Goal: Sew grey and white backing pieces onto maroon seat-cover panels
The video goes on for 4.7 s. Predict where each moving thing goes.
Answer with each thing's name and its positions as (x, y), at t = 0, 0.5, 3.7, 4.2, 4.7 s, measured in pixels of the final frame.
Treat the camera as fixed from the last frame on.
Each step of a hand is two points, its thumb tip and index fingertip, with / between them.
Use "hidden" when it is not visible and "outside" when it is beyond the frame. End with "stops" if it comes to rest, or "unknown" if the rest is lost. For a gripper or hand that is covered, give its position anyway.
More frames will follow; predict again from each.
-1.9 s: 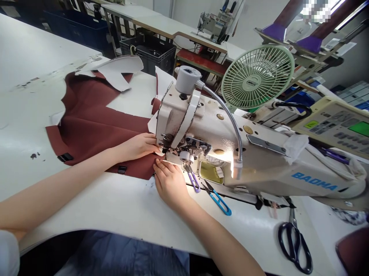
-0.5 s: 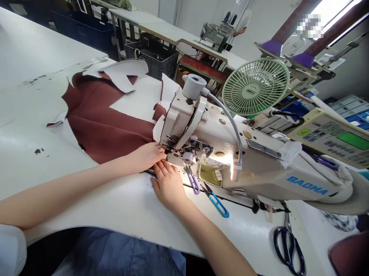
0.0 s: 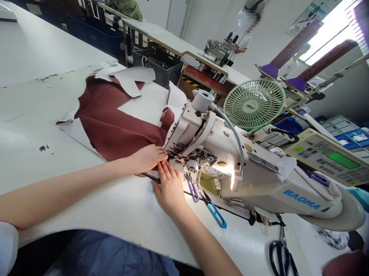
left hand: (161, 159)/(161, 162) (159, 160)/(160, 163) outside outside (197, 270)/outside

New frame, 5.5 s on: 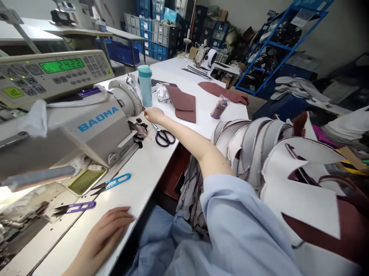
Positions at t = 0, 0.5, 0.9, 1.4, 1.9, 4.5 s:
grey backing strip: (161, 83) (161, 83) (188, 70) (183, 100) stops
shallow gold tin tray: (87, 179) (87, 179) (87, 179) (87, 179) (79, 174) (83, 176)
right hand: (146, 117)/(145, 118) (146, 89)/(144, 87) (185, 95)/(190, 93) (129, 161)/(135, 162) (89, 174)/(91, 176) (67, 167)/(71, 166)

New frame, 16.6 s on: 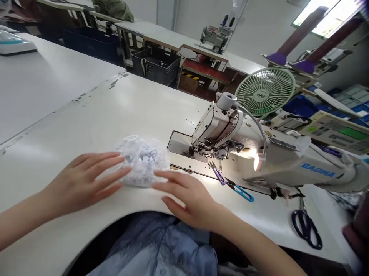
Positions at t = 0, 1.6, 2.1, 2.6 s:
clear plastic bag of white labels: (140, 161) (156, 176) (143, 178) (160, 188)
right hand: (165, 196)/(152, 184) (182, 176)/(175, 163) (182, 175)/(178, 162) (179, 175)/(178, 165)

